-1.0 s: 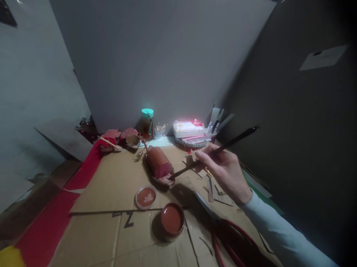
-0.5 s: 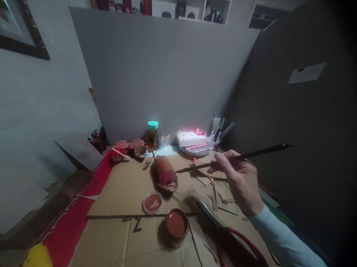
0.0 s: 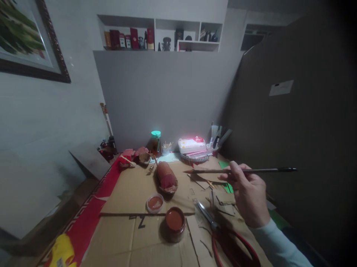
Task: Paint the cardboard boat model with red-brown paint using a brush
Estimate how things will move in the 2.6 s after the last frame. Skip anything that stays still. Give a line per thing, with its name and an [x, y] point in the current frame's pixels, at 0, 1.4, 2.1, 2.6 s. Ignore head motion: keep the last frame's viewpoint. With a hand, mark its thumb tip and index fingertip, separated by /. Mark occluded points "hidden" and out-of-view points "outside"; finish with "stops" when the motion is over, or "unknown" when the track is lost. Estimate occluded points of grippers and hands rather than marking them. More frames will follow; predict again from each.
black-handled paintbrush: [240, 171] [249, 175] [251, 175] [243, 176]
left hand: outside [162, 164]/[161, 161] [164, 159]/[166, 159] [156, 163]/[162, 164]
right hand: [230, 163]/[230, 173] [238, 167]/[237, 176] [239, 167]/[237, 175] [235, 167]/[235, 175]

